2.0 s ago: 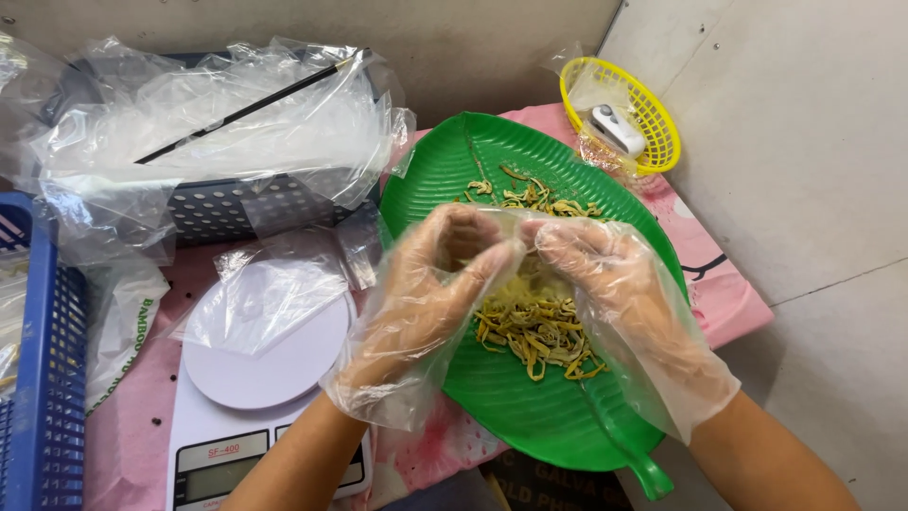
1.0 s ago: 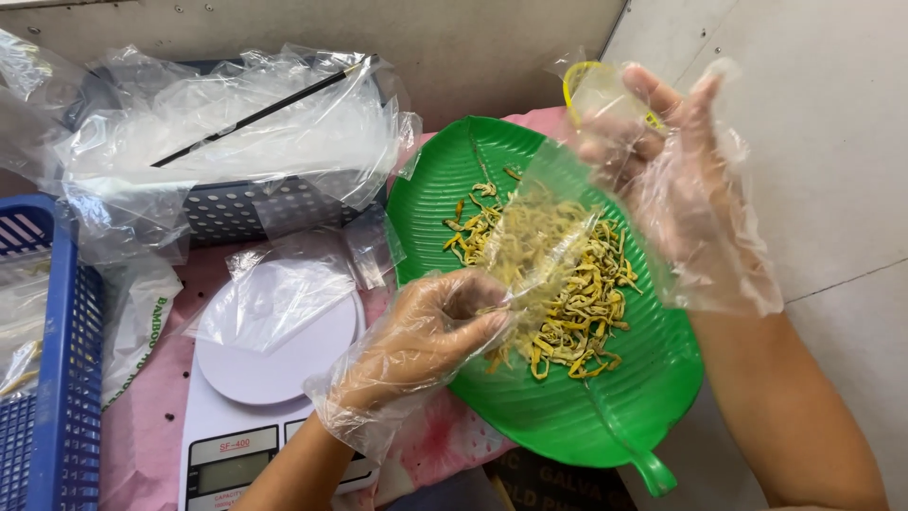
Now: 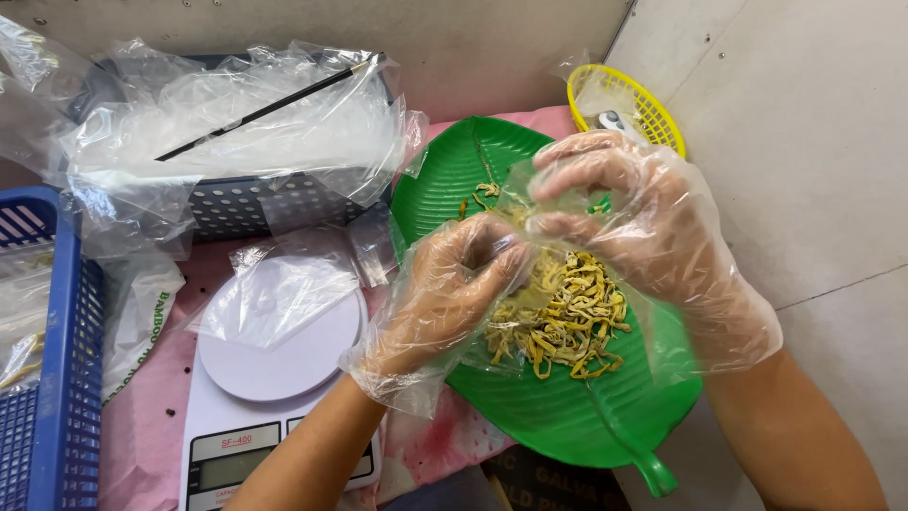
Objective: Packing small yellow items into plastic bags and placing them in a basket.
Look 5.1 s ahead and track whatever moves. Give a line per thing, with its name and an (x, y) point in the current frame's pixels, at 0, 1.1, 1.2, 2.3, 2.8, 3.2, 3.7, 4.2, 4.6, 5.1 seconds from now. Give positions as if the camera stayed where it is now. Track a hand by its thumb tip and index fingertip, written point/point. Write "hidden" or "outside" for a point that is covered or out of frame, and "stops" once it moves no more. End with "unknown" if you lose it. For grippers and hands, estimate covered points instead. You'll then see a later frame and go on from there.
small clear plastic bag of yellow strips: (522, 248) (554, 253) (572, 249) (554, 220) (539, 235) (523, 240) (534, 263) (550, 249) (539, 260) (545, 296)
left hand: (523, 247)/(519, 268) (521, 233)/(518, 272) (523, 236)/(525, 262) (489, 100)/(498, 117) (560, 150)/(561, 176) (500, 169)/(489, 206) (487, 275)/(467, 319) (512, 318)/(486, 357) (491, 247)/(483, 257) (537, 252)/(517, 276)
right hand: (536, 222)/(542, 196) (588, 223)/(590, 227) (617, 197)/(630, 221) (552, 252)/(514, 262) (492, 322)/(475, 327) (551, 339)/(505, 321) (618, 293)/(559, 242) (620, 225)/(567, 209) (586, 227)/(564, 202) (576, 224)/(558, 224)

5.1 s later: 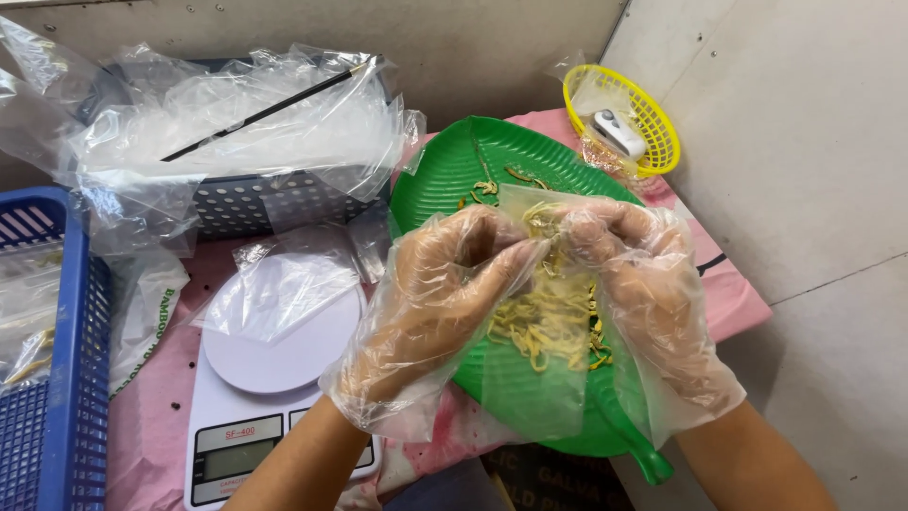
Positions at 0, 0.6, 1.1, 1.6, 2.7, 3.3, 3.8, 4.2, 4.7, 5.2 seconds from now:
small clear plastic bag of yellow strips: (542, 291) (536, 291) (528, 287) (525, 293) (535, 206) (536, 229) (546, 213) (536, 243) (462, 292) (485, 289)
left hand: (533, 247)/(514, 272) (525, 256)/(499, 279) (520, 247)/(480, 277) (517, 254)/(502, 270) (526, 230)/(507, 179) (512, 245)/(524, 244) (469, 253)/(442, 227) (489, 275)/(530, 307) (470, 264)/(510, 239) (460, 239)/(499, 234)
right hand: (571, 220)/(554, 222) (552, 234)/(526, 217) (534, 274)/(527, 264) (531, 267)/(528, 265) (557, 206)/(559, 198) (540, 234)/(566, 241) (584, 209)/(641, 193) (552, 243)/(556, 221) (490, 334)/(471, 332) (515, 324)/(500, 323)

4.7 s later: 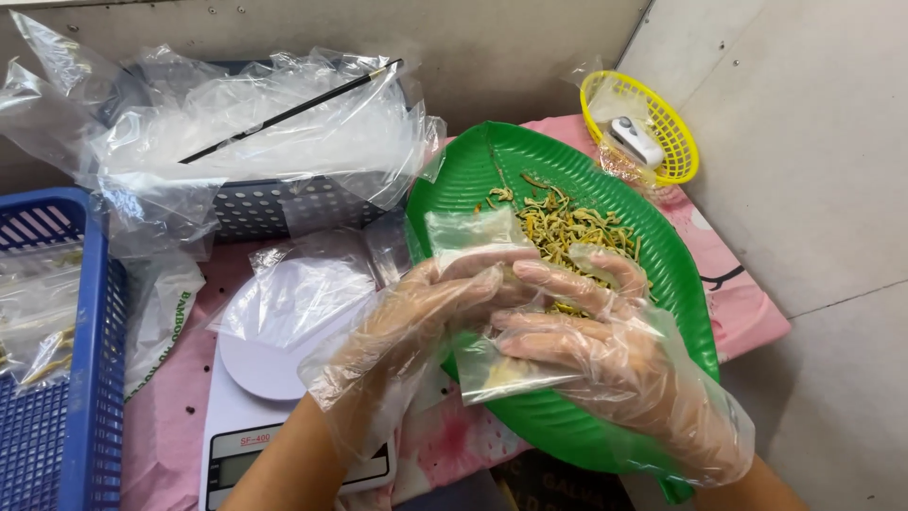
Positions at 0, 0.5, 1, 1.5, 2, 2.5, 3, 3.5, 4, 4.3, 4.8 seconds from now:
small clear plastic bag of yellow strips: (490, 305) (511, 302) (502, 299) (505, 301) (514, 296) (516, 289) (527, 246) (525, 247) (530, 254) (531, 258) (514, 294)
left hand: (501, 279)/(538, 251) (488, 251)/(526, 246) (478, 245)/(521, 241) (481, 252)/(519, 249) (515, 300)/(521, 237) (513, 298)/(505, 209) (513, 296)/(493, 232) (502, 287)/(497, 274) (504, 291)/(500, 298) (504, 290)/(503, 283) (572, 342)/(564, 293)
right hand: (517, 348)/(499, 346) (541, 338)/(525, 337) (523, 316)/(525, 318) (524, 310)/(530, 314) (528, 297)/(538, 295) (527, 299)/(523, 266) (558, 257)/(558, 276) (532, 290)/(529, 278) (531, 290)/(533, 296) (523, 303)/(512, 286) (543, 337)/(524, 320)

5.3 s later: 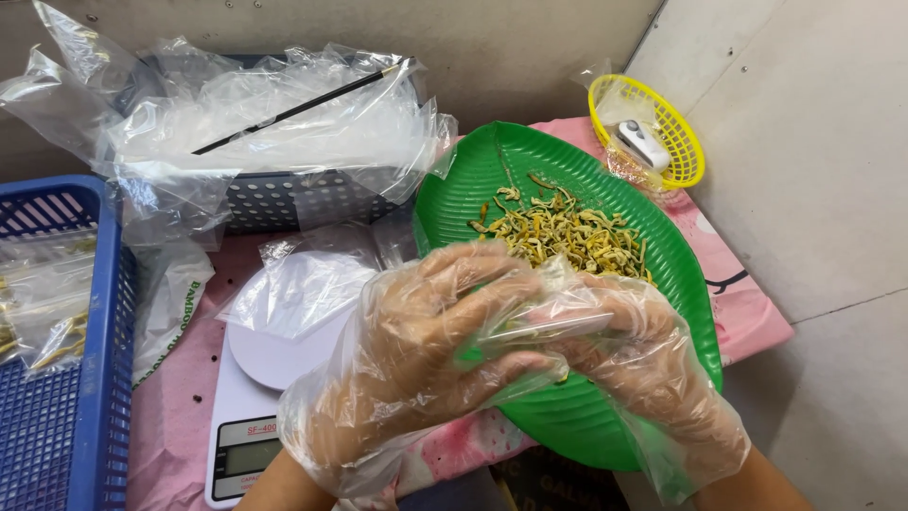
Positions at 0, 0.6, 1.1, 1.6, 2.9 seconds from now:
small clear plastic bag of yellow strips: (539, 319) (556, 294) (552, 280) (552, 290) (166, 463)
left hand: (556, 362)/(537, 287) (534, 326)/(513, 324) (523, 302)/(513, 302) (527, 311)/(505, 323) outside
right hand: (596, 297)/(550, 255) (562, 311)/(556, 304) (609, 275)/(603, 257) (596, 251)/(596, 222) (179, 412)/(202, 398)

